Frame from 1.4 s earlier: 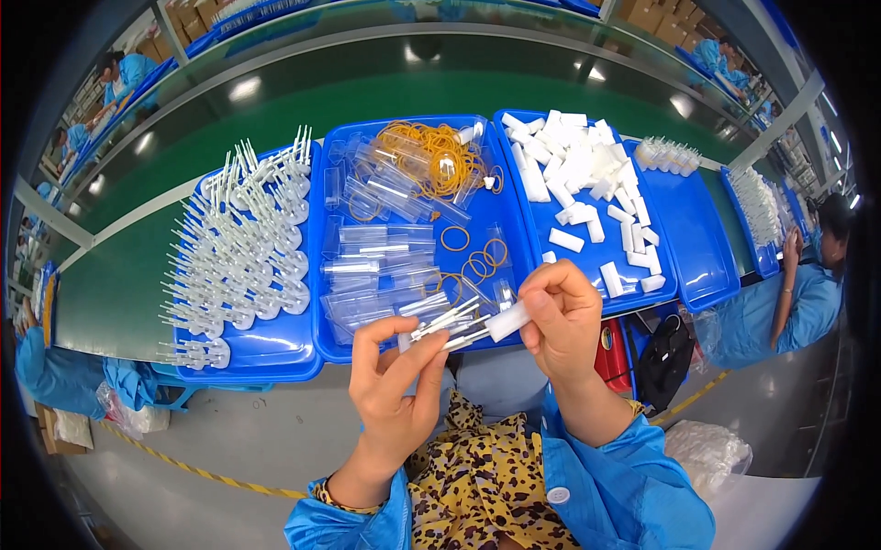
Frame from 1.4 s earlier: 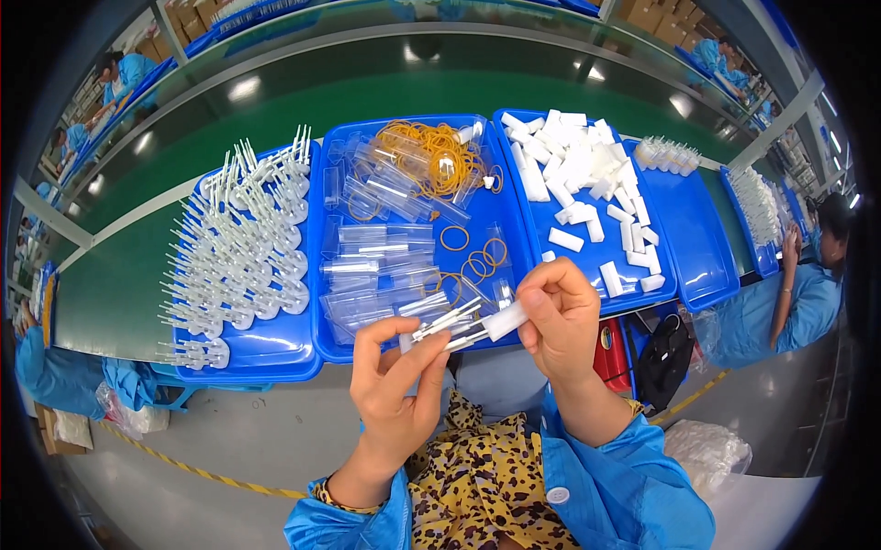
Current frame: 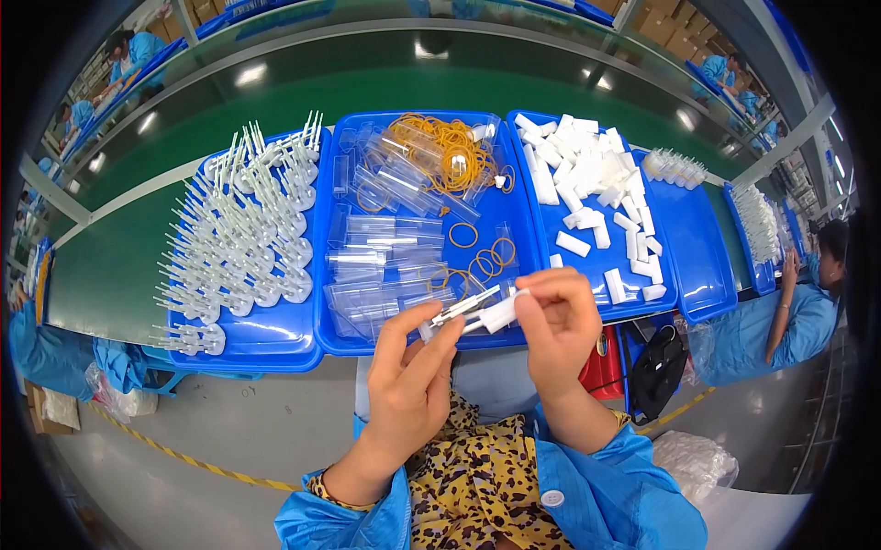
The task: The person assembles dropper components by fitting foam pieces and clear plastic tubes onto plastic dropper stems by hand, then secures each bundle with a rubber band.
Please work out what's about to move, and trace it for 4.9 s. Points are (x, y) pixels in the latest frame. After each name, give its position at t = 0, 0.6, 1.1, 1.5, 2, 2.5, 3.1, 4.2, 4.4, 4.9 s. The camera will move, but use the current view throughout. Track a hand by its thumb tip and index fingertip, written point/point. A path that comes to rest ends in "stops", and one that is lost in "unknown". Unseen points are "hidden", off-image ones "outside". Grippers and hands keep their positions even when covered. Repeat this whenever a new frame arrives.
white foam piece: (501, 313) (479, 315) (449, 342) (475, 346) (470, 336) (463, 330) (483, 334) (475, 335) (475, 332) hidden
white foam piece: (573, 243) (573, 243) (573, 243) (581, 232) (532, 304) (498, 306) (485, 320) (468, 327) (468, 318) hidden
white foam piece: hidden hidden hidden hidden hidden hidden (592, 219) (599, 204) (568, 244) (505, 315)
left hand: (446, 349)/(464, 320) (461, 350)/(444, 316) (457, 358)/(442, 327) (451, 344)/(454, 334) (442, 335)/(440, 328) (442, 332)/(438, 324) (441, 341)/(450, 319) (458, 351)/(451, 325) (449, 340)/(448, 327) (447, 342)/(441, 331)
right hand: (520, 301)/(535, 292) (504, 317)/(515, 300) (562, 274)/(573, 248) (586, 242)/(582, 231) (542, 302)/(556, 278) (512, 313)/(522, 284) (508, 323)/(517, 307) (606, 219)/(600, 195) (580, 255)/(571, 220) (526, 314)/(538, 290)

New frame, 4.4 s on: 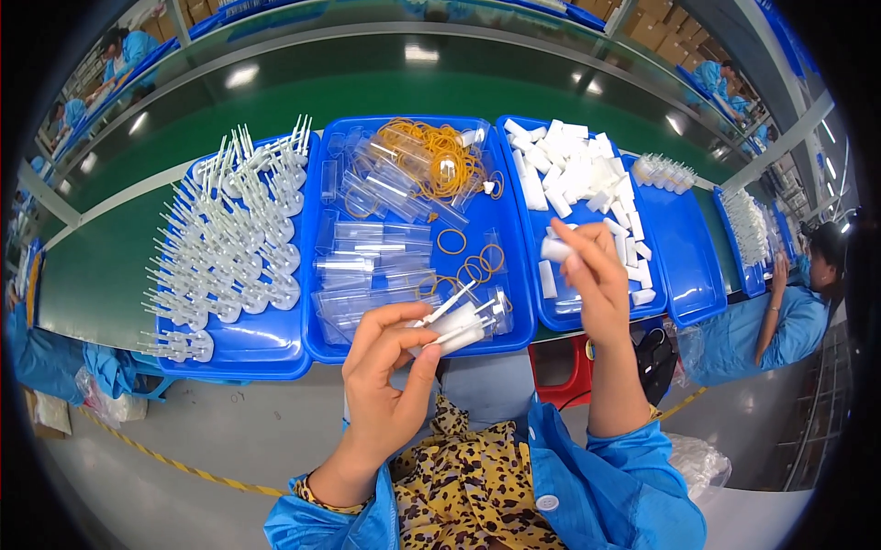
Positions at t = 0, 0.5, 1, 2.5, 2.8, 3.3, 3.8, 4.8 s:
clear plastic base with white stems: (449, 323) (437, 321) (444, 318) (431, 320) (430, 320) (423, 318) (419, 316) (450, 323)
white foam piece: (556, 250) (492, 323) (465, 328) (427, 307) (425, 309) (420, 307) (416, 303) (440, 314)
white foam piece: hidden hidden hidden (510, 307) (503, 301) (476, 317) (476, 324) (482, 315)
left hand: (437, 348)/(435, 335) (435, 350)/(429, 340) (431, 353)/(435, 332) (424, 346)/(423, 335) (424, 347)/(423, 337) (423, 344)/(422, 333) (415, 339)/(413, 331) (443, 358)/(440, 331)
right hand: (568, 260)/(558, 226) (514, 322)/(526, 297) (484, 327)/(490, 314) (521, 303)/(519, 273) (518, 297)/(515, 276) (492, 311)/(472, 290) (485, 326)/(466, 299) (496, 315)/(503, 285)

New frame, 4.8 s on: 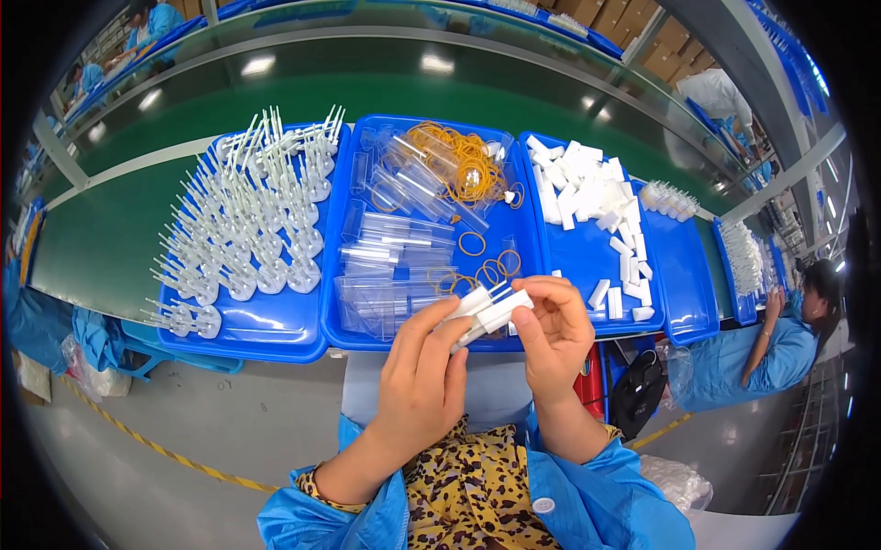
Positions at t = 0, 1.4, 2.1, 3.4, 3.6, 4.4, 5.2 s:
clear plastic base with white stems: (472, 316) (473, 319) (463, 319) (469, 320) (468, 311) (475, 330) (433, 341)
white foam piece: (471, 302) (469, 302) (452, 307) hidden hidden hidden hidden
white foam piece: (504, 311) (483, 335) (476, 335) hidden hidden hidden hidden
white foam piece: hidden (575, 263) (533, 308) (479, 325) (482, 323) hidden hidden
left hand: (461, 350)/(463, 322) (451, 334)/(452, 327) (452, 338)/(452, 327) (460, 355)/(462, 314) (457, 347)/(446, 304) (452, 359)/(450, 306) (444, 373)/(431, 314)
right hand: (516, 312)/(525, 284) (595, 266)/(594, 264) (548, 309)/(560, 288) (497, 330)/(504, 307) (508, 335)/(527, 286) (484, 368)/(519, 285) (473, 367)/(479, 310)

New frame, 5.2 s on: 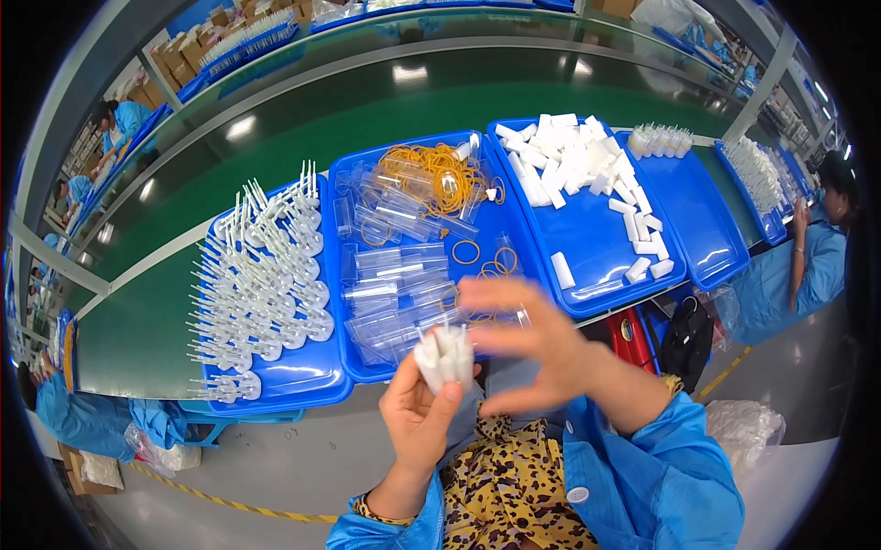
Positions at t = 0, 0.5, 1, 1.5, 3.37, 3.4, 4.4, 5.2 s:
clear plastic base with white stems: (445, 359) (446, 363) (462, 355) (514, 352) (466, 350) (466, 350) (466, 354) (493, 335)
clear plastic tube: hidden (461, 225) (497, 219) (525, 290) (528, 336) (527, 337) (520, 344) (523, 307)
left hand: (460, 387)/(439, 333) (457, 384)/(417, 360) (466, 377)/(455, 363) (513, 377)/(504, 356) (490, 372)/(470, 352) (491, 372)/(470, 352) (492, 370)/(483, 348) (496, 368)/(486, 339)
right hand: (483, 377)/(465, 327) (475, 235)/(470, 214) (523, 223)/(502, 212) (549, 287)/(509, 262) (542, 333)/(534, 315) (541, 334)/(532, 316) (533, 337)/(531, 315) (539, 294)/(543, 283)

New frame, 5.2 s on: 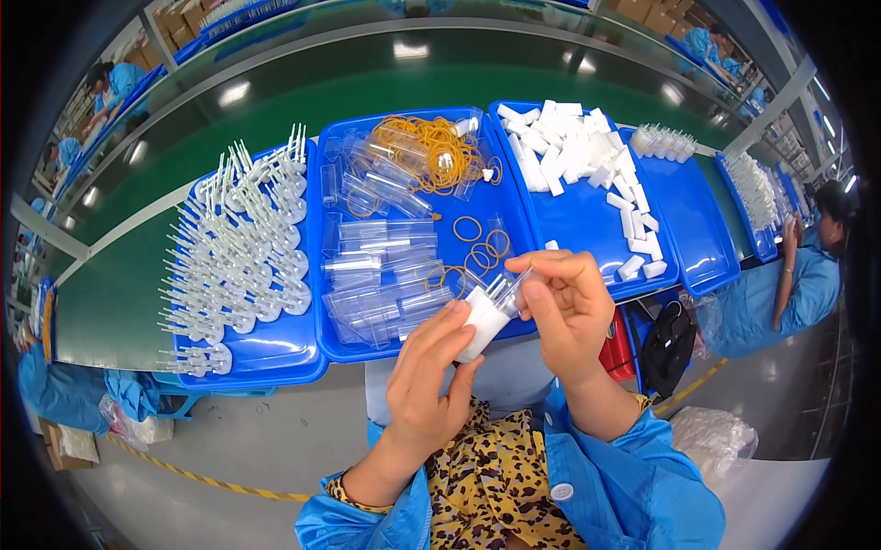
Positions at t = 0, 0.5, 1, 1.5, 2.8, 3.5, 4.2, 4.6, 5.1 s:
clear plastic base with white stems: (478, 320) (468, 317) (466, 316) (459, 317) (461, 322) (416, 319) (442, 336) stops
clear plastic tube: (512, 293) (499, 281) (484, 288) (470, 306) (475, 316) hidden hidden hidden hidden
clear plastic tube: hidden hidden (513, 301) hidden hidden (505, 290) (540, 276) (530, 271) (542, 267)
left hand: (478, 355)/(471, 324) (474, 347)/(454, 318) (474, 348)/(446, 319) (473, 348)/(443, 316) (472, 351)/(430, 312) (406, 357)/(376, 314) (431, 368)/(404, 353) (430, 368)/(405, 355) (441, 370)/(414, 363)
right hand: (531, 280)/(536, 269) (455, 356)/(510, 251) (459, 359)/(495, 258) (458, 350)/(488, 276) (451, 355)/(487, 284) (507, 304)/(508, 268) (526, 287)/(526, 258) (531, 285)/(535, 251) (554, 245)/(530, 263)

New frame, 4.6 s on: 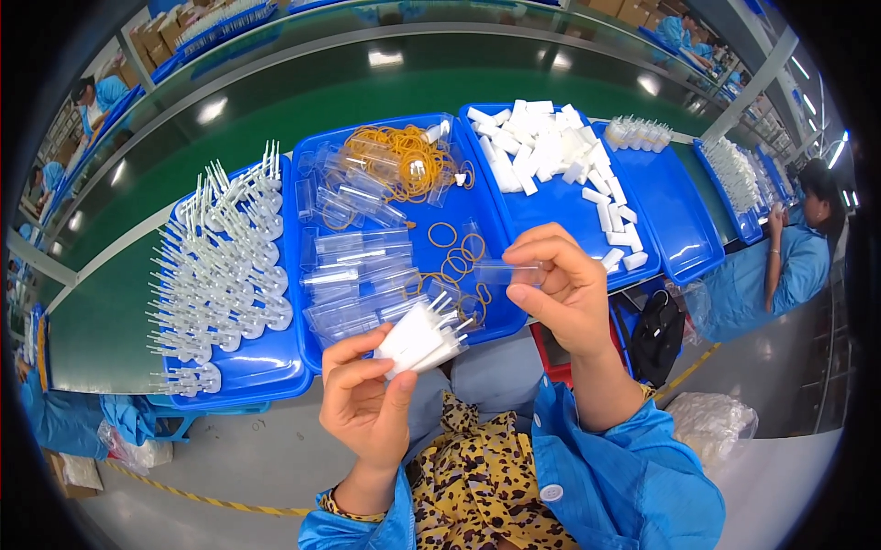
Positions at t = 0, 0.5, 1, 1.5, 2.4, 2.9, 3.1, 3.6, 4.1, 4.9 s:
clear plastic base with white stems: (417, 341) (423, 344) (425, 335) (434, 350) (425, 348) (425, 348) (421, 349) (429, 342) (438, 333) (447, 318)
clear plastic tube: (508, 274) (520, 269) (500, 364) (498, 369) (484, 342) (479, 342) (474, 342) (470, 322) (450, 301) (457, 311)
left hand: (414, 376)/(389, 365) (425, 377)/(398, 372) (439, 368)/(410, 361) (451, 382)/(429, 362) (451, 372)/(427, 357) (455, 369)/(440, 347) (455, 369)/(443, 349) (449, 367)/(433, 335) (453, 360)/(427, 332) (425, 361)/(409, 325)
right hand: (510, 288)/(511, 254) (531, 246)/(508, 266) (498, 349)/(467, 304) (501, 368)/(481, 350) (470, 350)/(473, 308) (467, 350)/(477, 317) (469, 346)/(479, 313) (463, 318)/(461, 280) (438, 368)/(448, 262) (433, 359)/(456, 266)

